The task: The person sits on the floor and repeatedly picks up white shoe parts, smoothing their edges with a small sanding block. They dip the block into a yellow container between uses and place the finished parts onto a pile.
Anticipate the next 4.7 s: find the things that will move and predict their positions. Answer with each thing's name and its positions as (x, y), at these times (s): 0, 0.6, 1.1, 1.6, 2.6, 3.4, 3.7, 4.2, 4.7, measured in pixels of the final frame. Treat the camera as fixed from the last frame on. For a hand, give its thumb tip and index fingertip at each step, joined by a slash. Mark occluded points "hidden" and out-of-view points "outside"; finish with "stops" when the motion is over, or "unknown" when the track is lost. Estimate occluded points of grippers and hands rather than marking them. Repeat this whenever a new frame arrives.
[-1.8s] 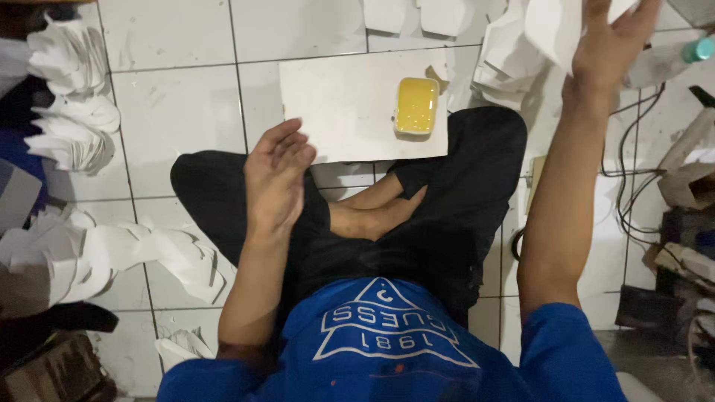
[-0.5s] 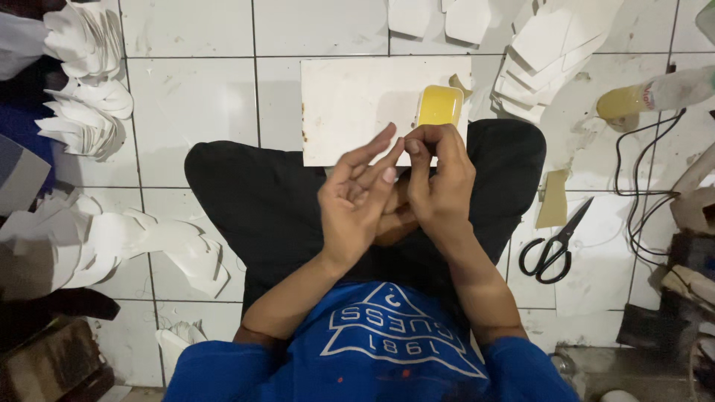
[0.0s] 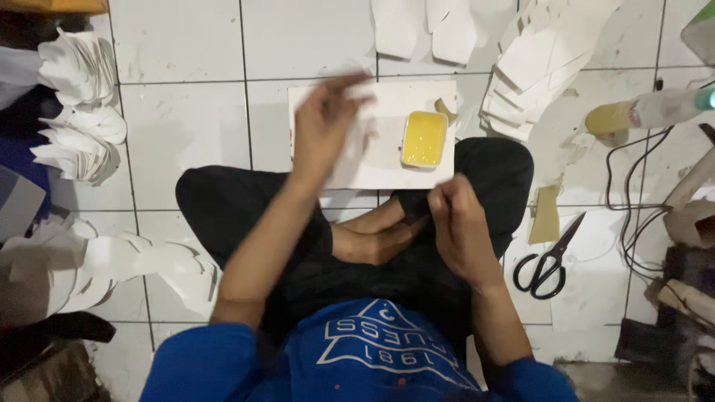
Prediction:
white curved notched shoe piece: (394, 22) outside outside outside (348, 201) (352, 253) (358, 238) stops
white leaf-shaped shoe piece: (536, 54) (536, 54) (536, 54) (530, 101) (417, 195) (458, 206) (461, 220) (458, 227) (452, 244)
left hand: (363, 99)/(361, 73) (370, 15)/(372, 5) (383, 21)/(388, 2) (379, 29)/(363, 8) (357, 226)/(343, 153) (349, 266)/(364, 231) (348, 282)/(366, 243) (348, 288)/(371, 246) (356, 300)/(365, 253)
right hand: (437, 195)/(434, 203) (478, 232)/(463, 220) (524, 105)/(501, 91) (536, 81)/(538, 72) (394, 228)/(400, 221) (409, 254)/(436, 238) (404, 264)/(431, 253) (393, 268)/(425, 266) (389, 280)/(414, 283)

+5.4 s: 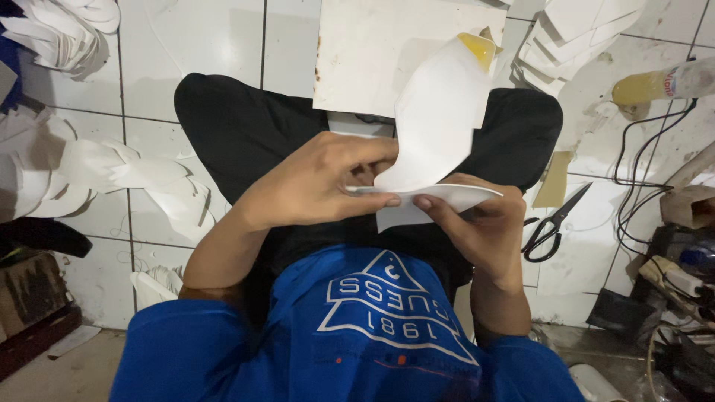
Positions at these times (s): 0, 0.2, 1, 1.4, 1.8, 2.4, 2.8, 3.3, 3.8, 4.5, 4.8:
white curved notched shoe piece: (433, 128) (433, 129) (426, 141) (422, 135) (416, 148) (417, 138) (398, 151) (398, 154) (400, 161) (397, 119) (400, 109)
white leaf-shaped shoe piece: (430, 201) (424, 203) (414, 199) (415, 196) (408, 202) (428, 173) (438, 149) (445, 142) (438, 131) (436, 98) (438, 120)
left hand: (395, 199)/(410, 163) (400, 188)/(403, 165) (408, 190)/(392, 175) (412, 190)/(391, 177) (418, 186)/(396, 182) (426, 183)/(408, 175) (410, 130)/(399, 149) (402, 129)/(392, 162) (417, 138)/(410, 138) (413, 125)/(408, 123) (411, 139)/(402, 133)
right hand: (424, 202)/(427, 203) (421, 201)/(427, 203) (429, 189)/(442, 187) (431, 183)/(445, 192) (434, 177)/(445, 183) (457, 138)/(459, 159) (420, 144)/(428, 127) (431, 157)/(450, 118) (436, 168)/(452, 128) (433, 162)/(432, 151) (415, 162)/(426, 151)

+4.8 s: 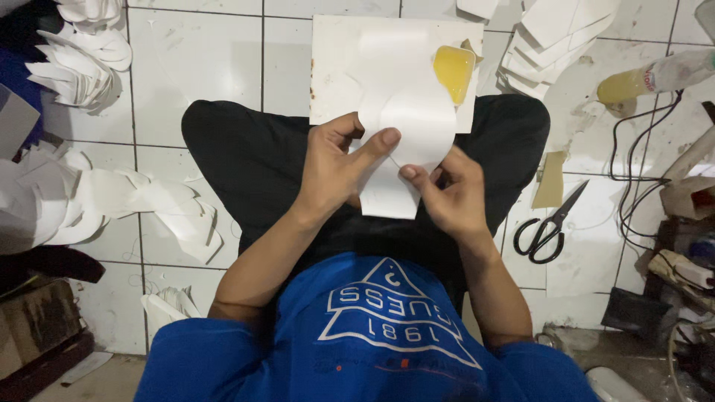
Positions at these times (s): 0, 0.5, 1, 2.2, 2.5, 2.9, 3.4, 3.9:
white curved notched shoe piece: (385, 117) (394, 112) (407, 130) (377, 122) (389, 123) outside hidden hidden
white leaf-shaped shoe piece: (421, 125) (427, 147) (414, 174) (407, 133) (415, 127) outside hidden hidden
white curved notched shoe piece: (478, 8) (478, 8) (478, 8) (478, 8) (478, 8) (478, 8) (478, 8) outside
left hand: (396, 143)/(388, 139) (402, 157)/(394, 155) (399, 177)/(384, 174) (387, 138)/(376, 147) (371, 107)/(361, 91) (338, 44)/(340, 28) outside outside
right hand: (405, 166)/(415, 156) (398, 185)/(413, 149) (444, 152)/(454, 158) (393, 167)/(409, 155) (414, 153)/(427, 98) outside (555, 72)/(563, 66) (554, 56)/(556, 52)

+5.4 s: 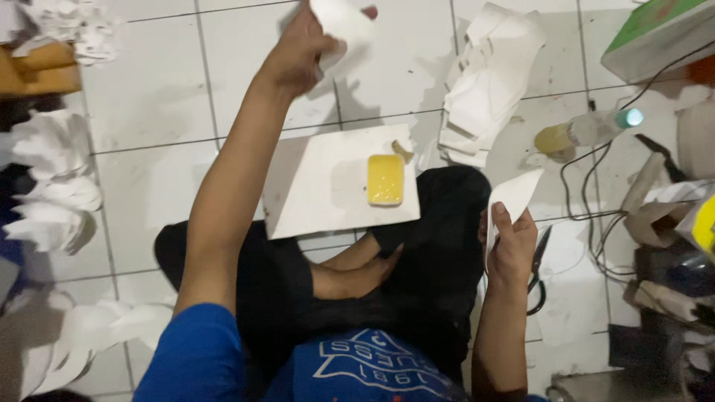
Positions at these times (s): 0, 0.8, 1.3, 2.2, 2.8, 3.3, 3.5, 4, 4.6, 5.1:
white curved notched shoe piece: (341, 31) (303, 311) (316, 324) (317, 336) (322, 323) (328, 303) (330, 303) (330, 271) (336, 278) (332, 254)
white leaf-shaped shoe piece: (508, 203) (414, 289) (405, 320) (406, 325) (389, 352) (355, 359) (353, 350) (345, 335) (343, 330) (351, 312)
left hand: (342, 24)/(351, 0) (309, 317)/(317, 280) (307, 364)/(322, 339) (309, 366)/(303, 376) (323, 382)/(331, 342) (321, 370)/(312, 348) (324, 364)/(297, 351) (327, 327)/(318, 313) (335, 322)/(328, 298) (337, 308)/(331, 281)
right hand: (495, 203)/(498, 201) (390, 310)/(406, 292) (365, 342)/(395, 330) (364, 333)/(394, 345) (350, 351)/(369, 342) (348, 354)/(351, 350) (347, 346)/(353, 344) (347, 318)/(356, 309) (345, 318)/(357, 310) (350, 297)/(360, 292)

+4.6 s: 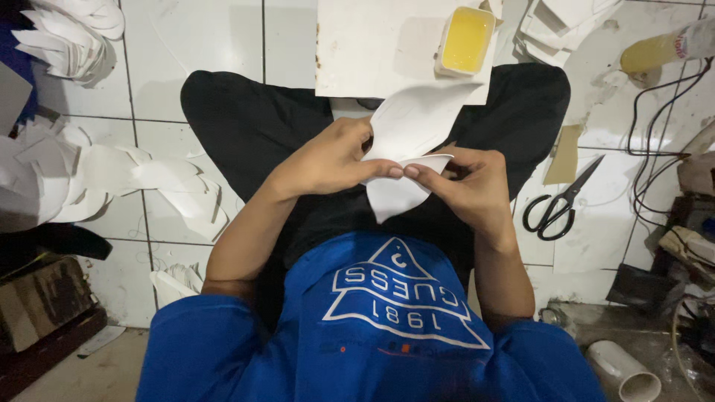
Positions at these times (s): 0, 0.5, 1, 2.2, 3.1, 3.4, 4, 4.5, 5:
white curved notched shoe piece: (411, 123) (413, 94) (419, 111) (410, 106) (411, 52) (383, 105) (387, 110) (380, 96) (378, 87)
white leaf-shaped shoe piece: (400, 188) (410, 172) (402, 177) (407, 158) (423, 114) (421, 88) (427, 76) (411, 69) (406, 65)
left hand: (404, 165)/(395, 146) (406, 154)/(400, 129) (404, 159)/(396, 139) (411, 141)/(397, 134) (400, 106)/(380, 120) (394, 70)/(399, 93) (397, 82)/(372, 108) (391, 74)/(361, 94) (375, 65)/(374, 75)
right hand: (406, 173)/(419, 169) (416, 152)/(426, 152) (414, 161)/(423, 154) (421, 143)/(431, 145) (480, 39)/(443, 71) (407, 72)/(412, 72) (408, 91)/(420, 63) (411, 104)/(433, 80) (414, 115)/(415, 117)

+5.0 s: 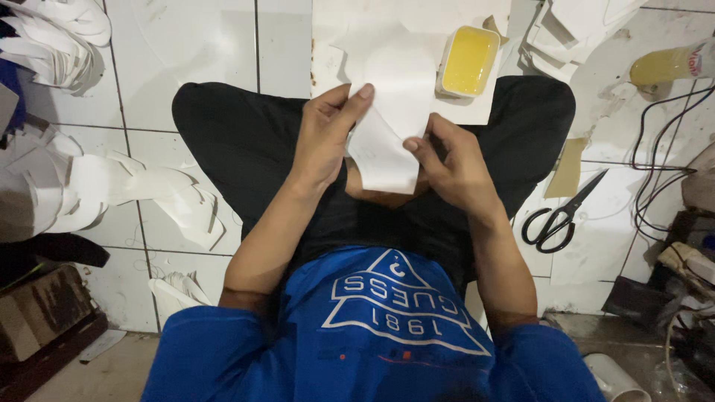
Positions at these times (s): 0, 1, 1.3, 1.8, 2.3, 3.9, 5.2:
white curved notched shoe piece: (374, 112) (382, 128) (386, 110) (409, 106) (381, 128) outside hidden
white leaf-shaped shoe piece: (404, 89) (419, 128) (417, 138) (412, 152) (413, 137) outside hidden
bunch of white shoe cutouts: (172, 195) (172, 195) (172, 195) (172, 195) (172, 195) (172, 195) (80, 182)
left hand: (371, 92)/(371, 102) (395, 135)/(381, 145) (395, 137)/(381, 146) (393, 158)/(374, 160) (386, 149)/(362, 158) (305, 159)/(307, 148) (74, 166)/(65, 152)
right hand: (412, 140)/(413, 141) (385, 155)/(396, 151) (379, 174)/(388, 161) (419, 132)/(423, 138) (463, 108)/(408, 111) outside (573, 67)/(577, 61)

